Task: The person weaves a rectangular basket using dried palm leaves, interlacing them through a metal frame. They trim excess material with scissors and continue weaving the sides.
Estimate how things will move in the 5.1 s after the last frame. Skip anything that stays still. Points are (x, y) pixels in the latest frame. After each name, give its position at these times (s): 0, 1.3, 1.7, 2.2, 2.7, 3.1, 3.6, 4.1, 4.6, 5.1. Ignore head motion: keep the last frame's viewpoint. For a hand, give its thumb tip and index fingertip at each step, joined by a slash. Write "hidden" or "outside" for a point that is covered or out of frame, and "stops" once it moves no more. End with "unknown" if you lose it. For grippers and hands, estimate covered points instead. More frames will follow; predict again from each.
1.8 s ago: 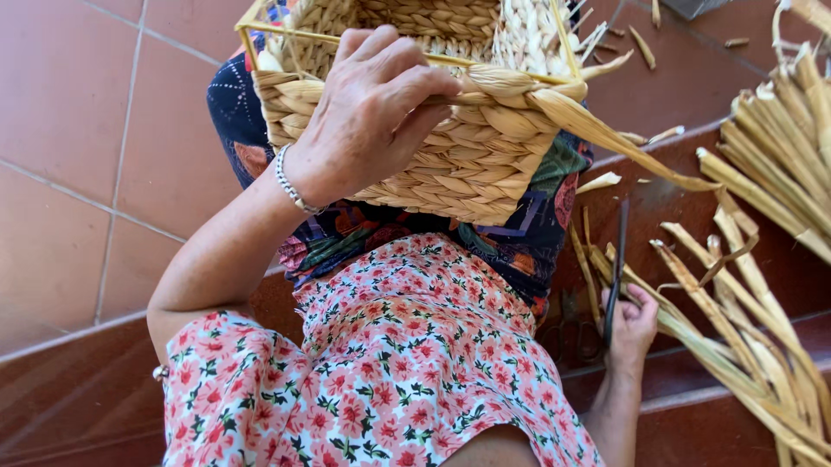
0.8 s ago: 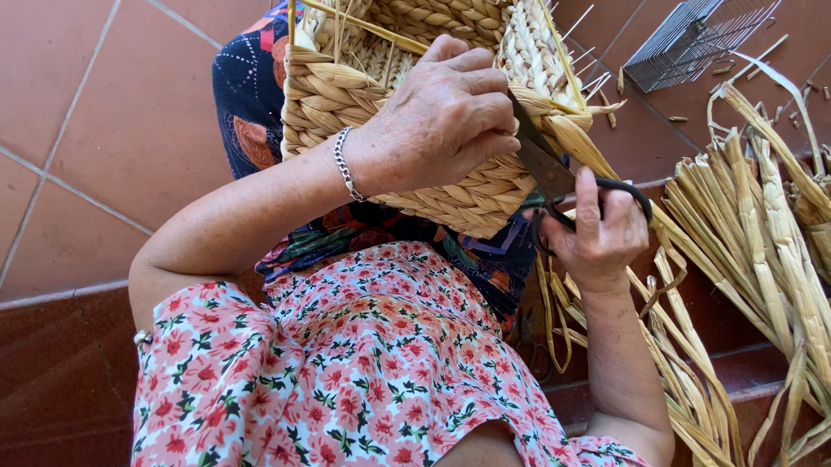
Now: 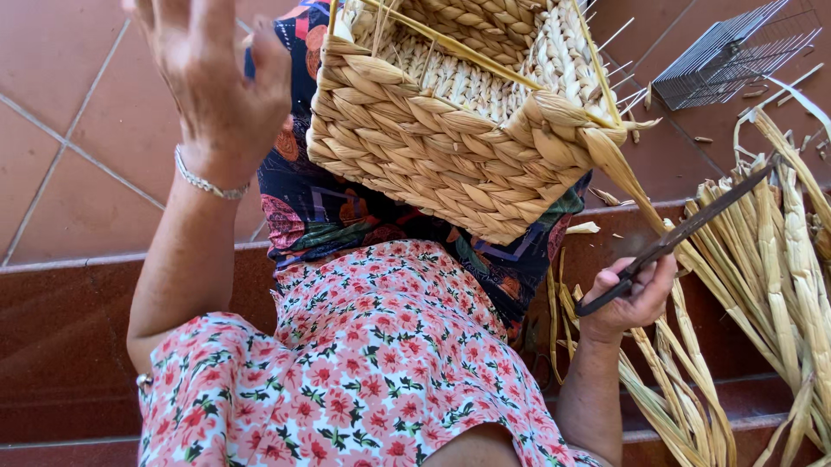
woven rectangular basket: (457, 110) (366, 5) outside (424, 48) (416, 23) outside outside outside outside (423, 4)
large black scissors: (665, 244) (669, 145) outside (643, 36) (620, 16) (531, 20) outside outside outside outside
left hand: (258, 7)/outside outside outside outside outside (382, 14)/outside outside outside outside (379, 108)/(357, 96)
right hand: (605, 265)/(669, 244) (653, 164)/(662, 138) outside (662, 3)/(630, 35) (567, 49)/(640, 5) (516, 67)/outside (513, 30)/outside (503, 25)/outside (467, 3)/outside outside

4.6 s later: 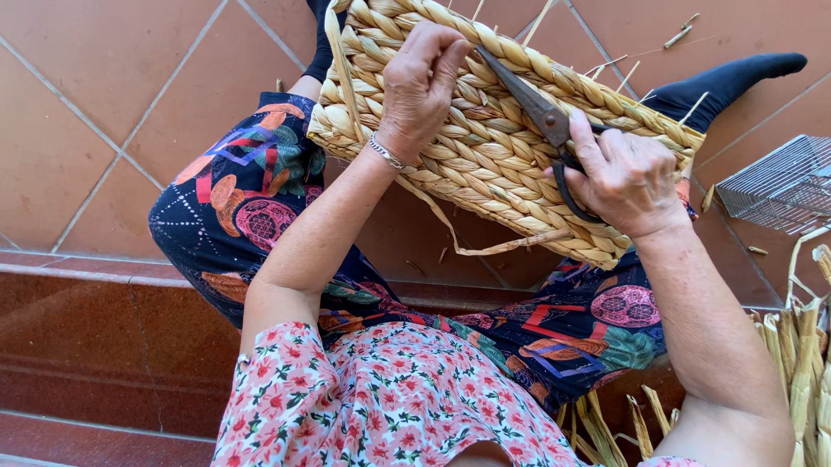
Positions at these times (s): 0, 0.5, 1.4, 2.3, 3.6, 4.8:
woven rectangular basket: (500, 132) (497, 137) (484, 150) (488, 103) (492, 60) (491, 68)
large black scissors: (553, 123) (733, 181) (534, 258) (602, 268) (601, 181) (590, 174)
left hand: (470, 44)/(467, 49) (432, 219)/(411, 192) (432, 82)/(398, 12) (465, 113)/(459, 22) (460, 65)/outside (467, 73)/outside
right hand: (543, 157)/(569, 99) (731, 173)/(738, 150) (516, 296)/(539, 238) (619, 299)/(585, 226) (586, 198)/(604, 136) (572, 182)/(582, 144)

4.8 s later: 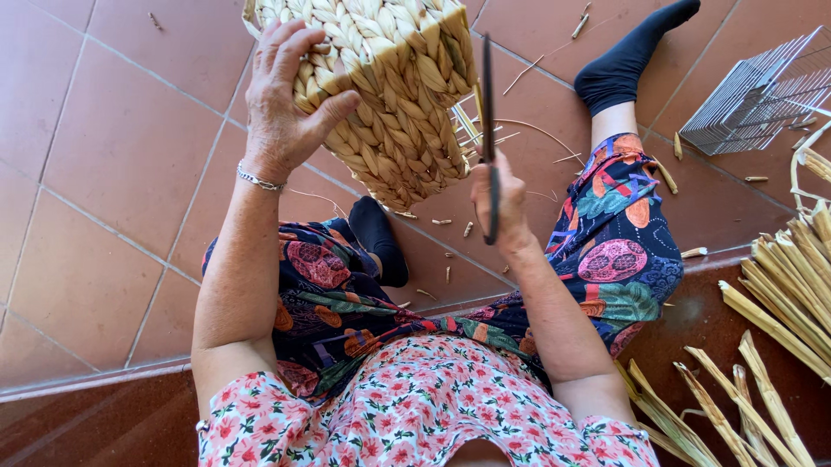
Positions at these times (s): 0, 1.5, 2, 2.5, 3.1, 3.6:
woven rectangular basket: (377, 91) (395, 140) (388, 139) (386, 136) (379, 119) (371, 114)
large black scissors: (490, 143) (527, 197) (493, 156) (487, 156) (457, 79) (436, 72)
left hand: (360, 99)/(319, 36) (420, 240)/(399, 196) (420, 238)/(399, 193) stops
right hand: (469, 151)/(479, 124) (522, 217)/(517, 189) (490, 167)/(492, 141) (482, 168)/(484, 148) (451, 75)/(449, 89) (423, 67)/(432, 79)

